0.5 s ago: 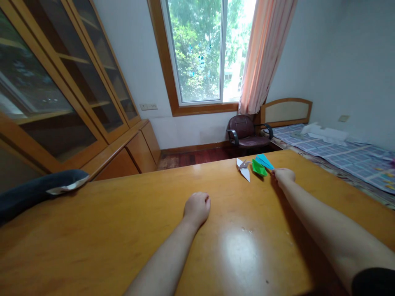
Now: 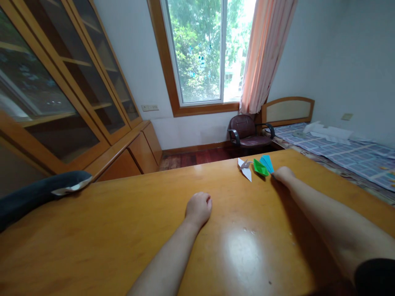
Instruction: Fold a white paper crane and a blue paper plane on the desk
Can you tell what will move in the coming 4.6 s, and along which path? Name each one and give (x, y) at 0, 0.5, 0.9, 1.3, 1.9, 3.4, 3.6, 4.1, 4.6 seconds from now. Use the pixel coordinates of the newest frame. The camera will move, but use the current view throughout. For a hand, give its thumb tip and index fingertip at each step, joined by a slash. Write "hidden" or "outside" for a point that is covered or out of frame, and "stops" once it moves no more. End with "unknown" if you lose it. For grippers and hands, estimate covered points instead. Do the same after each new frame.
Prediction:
white paper crane: (245, 169) (245, 169) (245, 169) (245, 169) (245, 169) (227, 169) (212, 181) (210, 188) (208, 190)
left hand: (209, 200)/(210, 202) (208, 201)/(208, 203) (203, 200)/(203, 203) (206, 201)/(204, 199) (210, 202)/(205, 190) (211, 199)/(213, 192) (214, 195)/(209, 186) (214, 196)/(209, 190) (213, 196)/(208, 190)

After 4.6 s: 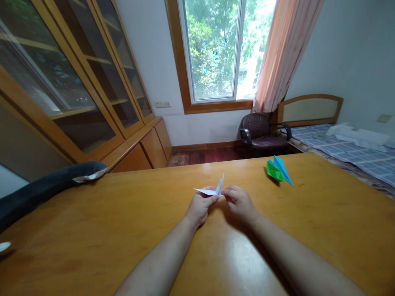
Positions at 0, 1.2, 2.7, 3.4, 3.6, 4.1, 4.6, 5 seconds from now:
white paper crane: (215, 191) (219, 193) (221, 191) (220, 190) (220, 191) (221, 190) (223, 192) (225, 191)
left hand: (220, 197)/(215, 190) (219, 192)/(219, 194) (224, 195)/(220, 190) (222, 194)/(222, 192) (223, 195)/(222, 193) (222, 195)/(215, 192) (225, 201)/(219, 185) (223, 200)/(222, 195)
right hand: (227, 196)/(219, 197) (226, 194)/(226, 198) (222, 194)/(228, 190) (220, 197)/(219, 196) (221, 195)/(220, 196) (221, 194)/(224, 192) (224, 194)/(224, 186) (223, 202)/(224, 201)

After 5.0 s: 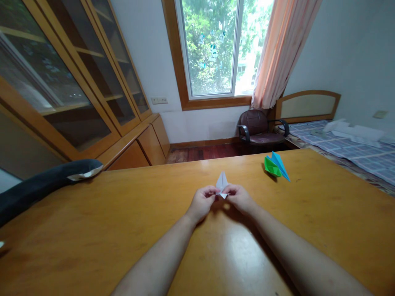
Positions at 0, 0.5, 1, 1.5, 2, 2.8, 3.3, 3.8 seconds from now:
white paper crane: (222, 187) (218, 196) (218, 194) (216, 194) (218, 193) (221, 195) (216, 194) (211, 191)
left hand: (221, 196)/(220, 191) (221, 195)/(214, 185) (221, 193)/(212, 180) (221, 192)/(217, 188) (221, 189)/(220, 190) (225, 195)/(222, 192) (218, 187)/(215, 189) (210, 182)/(208, 185)
right hand: (220, 198)/(221, 197) (220, 195)/(220, 187) (218, 193)/(217, 178) (217, 195)/(215, 192) (220, 190)/(218, 191) (220, 190)/(220, 190) (216, 198)/(221, 196) (214, 202)/(219, 200)

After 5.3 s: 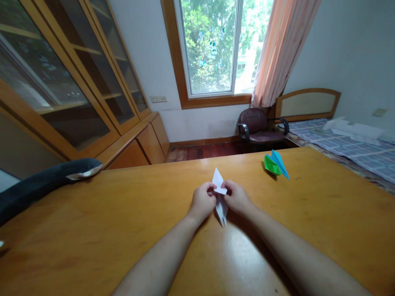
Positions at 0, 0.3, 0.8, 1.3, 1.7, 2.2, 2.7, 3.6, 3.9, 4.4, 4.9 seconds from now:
left hand: (218, 195)/(218, 191) (219, 187)/(214, 185) (217, 185)/(215, 186) (219, 185)/(219, 186) (215, 183)/(210, 186) (215, 185)/(215, 182) (222, 191)/(217, 183) (223, 197)/(220, 192) (224, 199)/(223, 192) (222, 198)/(220, 188) (221, 191)/(218, 186)
right hand: (222, 194)/(222, 194) (224, 184)/(224, 184) (223, 185)/(224, 184) (221, 187)/(222, 186) (221, 187)/(224, 186) (218, 190)/(220, 189) (223, 188)/(224, 179) (222, 196)/(224, 192) (222, 199)/(224, 193) (222, 196)/(224, 189) (224, 193)/(225, 189)

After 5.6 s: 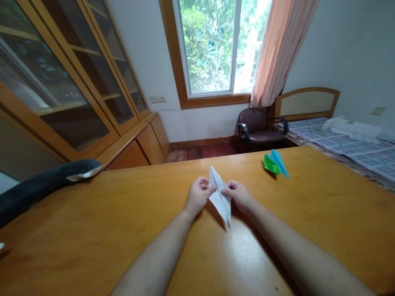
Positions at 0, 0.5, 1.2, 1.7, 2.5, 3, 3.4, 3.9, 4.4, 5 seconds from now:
white paper crane: (220, 195) (220, 188) (219, 187) (220, 191) (223, 195) (225, 196) (222, 193) (221, 191) (221, 192) (225, 192)
left hand: (218, 187)/(209, 184) (218, 188)/(211, 179) (216, 189)/(217, 186) (220, 194)/(216, 186) (220, 186)/(216, 189) (221, 188)/(221, 183) (222, 189)/(220, 182) (217, 184)/(216, 180) (217, 202)/(215, 177) (218, 194)/(213, 175)
right hand: (221, 192)/(227, 191) (224, 186)/(223, 177) (224, 187)/(223, 185) (224, 192)/(222, 184) (224, 187)/(226, 190) (222, 186)/(225, 187) (221, 185)/(216, 186) (225, 180)/(222, 183) (225, 195)/(223, 182) (228, 178)/(227, 185)

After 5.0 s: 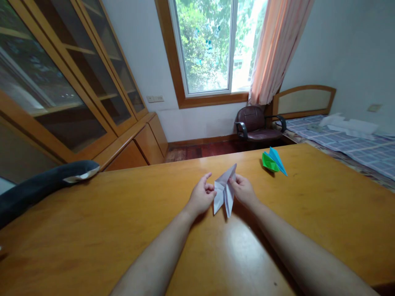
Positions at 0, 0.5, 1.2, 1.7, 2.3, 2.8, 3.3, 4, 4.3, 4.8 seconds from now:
white paper crane: (224, 191) (221, 189) (219, 189) (217, 191) (219, 192) (218, 190) (216, 189) (216, 189) (219, 190) (217, 186)
left hand: (217, 192)/(212, 174) (218, 190)/(219, 184) (219, 190)/(215, 178) (218, 188)/(214, 176) (216, 189)/(220, 183) (212, 189)/(219, 182) (211, 186)/(215, 182) (208, 187)/(213, 185) (212, 189)/(219, 184) (202, 181)/(206, 172)
right hand: (227, 177)/(225, 183) (222, 180)/(220, 185) (222, 182)/(219, 187) (220, 184)/(216, 188) (219, 187)/(222, 173) (226, 184)/(225, 170) (224, 183)/(224, 178) (227, 183)/(226, 186) (225, 184)/(226, 185) (226, 183)/(225, 181)

